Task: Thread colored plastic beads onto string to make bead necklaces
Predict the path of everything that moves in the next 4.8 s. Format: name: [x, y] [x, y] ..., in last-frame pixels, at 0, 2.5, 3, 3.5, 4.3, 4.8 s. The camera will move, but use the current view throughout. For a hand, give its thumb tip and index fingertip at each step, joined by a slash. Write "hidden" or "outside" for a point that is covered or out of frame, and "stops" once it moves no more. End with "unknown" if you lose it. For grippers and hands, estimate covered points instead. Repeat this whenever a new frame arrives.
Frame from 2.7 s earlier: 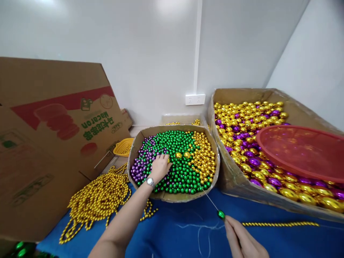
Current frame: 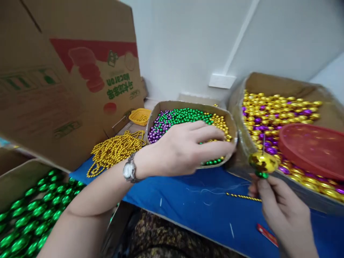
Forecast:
long metal beading needle: hidden [197, 169] [197, 176] [197, 184] [201, 190] [253, 193]
small green bead: hidden [233, 163] [223, 178] [216, 190] hidden hidden
large gold bead: hidden [236, 148] [223, 168] [214, 182] [249, 220] [236, 204]
small purple bead: hidden [203, 139] [201, 144] [202, 179] hidden hidden
thin white string: hidden hidden hidden [221, 194] [228, 198] [240, 209]
left hand: [226, 158]/[236, 157] [186, 149]/[185, 149] [186, 153]/[184, 152] [192, 174]/[191, 175] [196, 185]/[196, 183] [212, 196]/[219, 193]

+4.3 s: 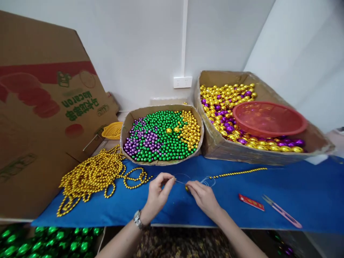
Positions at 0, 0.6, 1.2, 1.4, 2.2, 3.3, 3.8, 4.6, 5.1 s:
long metal beading needle: [182, 183] [209, 167] [332, 96] hidden [343, 110] [189, 190] [158, 213] [215, 187] [210, 192]
large gold bead: [188, 188] [197, 181] hidden hidden [205, 178] stops
thin white string: [207, 181] [214, 187] [226, 190] [231, 194] [243, 217] [208, 195] [212, 204] stops
left hand: [174, 179]/[175, 178] [197, 186]/[202, 180] [204, 193]/[211, 178] [199, 186]/[210, 181] [194, 198]/[199, 188] [180, 210]/[186, 206] [183, 215]/[187, 207] [149, 220]/[153, 210] [158, 232]/[163, 221]
right hand: [190, 185]/[185, 186] [238, 179]/[226, 177] [273, 170]/[253, 167] [298, 178]/[276, 173] [289, 192]/[267, 184] [201, 212]/[193, 210] [180, 228]/[175, 236] [228, 206]/[221, 201] [222, 210]/[218, 204]

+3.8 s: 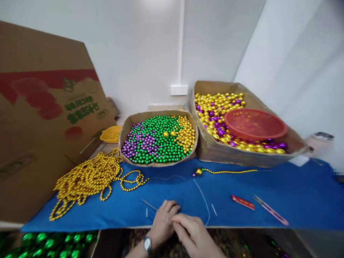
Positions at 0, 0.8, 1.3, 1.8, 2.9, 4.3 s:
long metal beading needle: [155, 209] [209, 187] [204, 193] [198, 202] [209, 184] [210, 173]
thin white string: [204, 199] [207, 206] [206, 206] [207, 204] [206, 204] [192, 205]
left hand: [179, 215]/[182, 208] [145, 221]/[150, 210] [154, 233]/[159, 222] [171, 232]/[178, 221] [173, 231]/[178, 220] [118, 209]/[121, 203]
right hand: [175, 222]/[170, 230] [220, 204]/[215, 201] [216, 209]/[212, 204] [213, 213]/[208, 210] [221, 198]/[215, 194] [217, 195]/[210, 188]

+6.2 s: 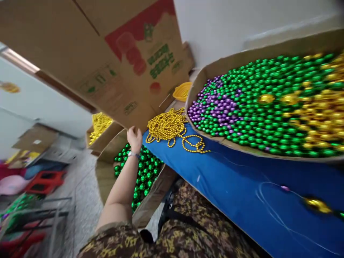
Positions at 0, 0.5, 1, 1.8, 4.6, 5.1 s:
long metal beading needle: hidden hidden hidden [226, 193] hidden [261, 205]
extra-large green bead: hidden hidden [156, 152] [196, 169] hidden [264, 210]
left hand: [141, 129]/[137, 126] [159, 168]/[156, 163] [149, 148]/[156, 142] [192, 160]/[203, 160] [303, 141]/[313, 138] [239, 165]/[238, 161]

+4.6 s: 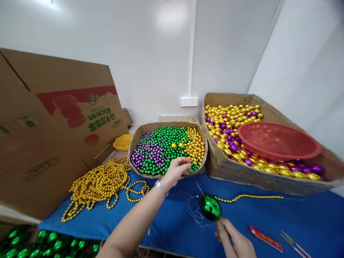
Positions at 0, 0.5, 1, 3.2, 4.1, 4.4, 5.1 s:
extra-large green bead: hidden [192, 217] [193, 217] [197, 191] [193, 190] [193, 191] [196, 194]
thin white string: hidden hidden hidden [240, 250] [235, 245] [240, 246] [249, 256]
left hand: [190, 165]/[193, 163] [172, 188]/[171, 186] [176, 196]/[174, 190] [199, 201]/[201, 186] [194, 196]/[195, 185] [193, 196]/[195, 184] [192, 200]/[195, 186]

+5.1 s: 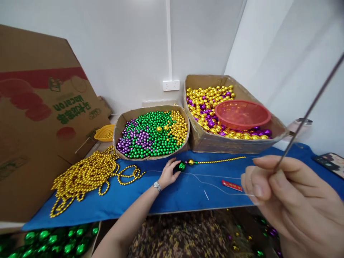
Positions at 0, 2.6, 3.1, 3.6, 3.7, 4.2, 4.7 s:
long metal beading needle: [312, 108] hidden hidden hidden [202, 156] [194, 158] [195, 151]
large purple bead: hidden hidden hidden [175, 127] [170, 133] [165, 136] [159, 139]
large purple bead: hidden hidden hidden [170, 127] [165, 134] hidden hidden
thin white string: [212, 185] hidden hidden hidden [188, 181] [184, 184] [179, 181]
left hand: [179, 172]/[180, 161] [212, 119]/[213, 119] [197, 117]/[198, 118] [173, 135]/[173, 131] [169, 140]/[169, 135] [169, 146]/[172, 143] [160, 150]/[164, 146]

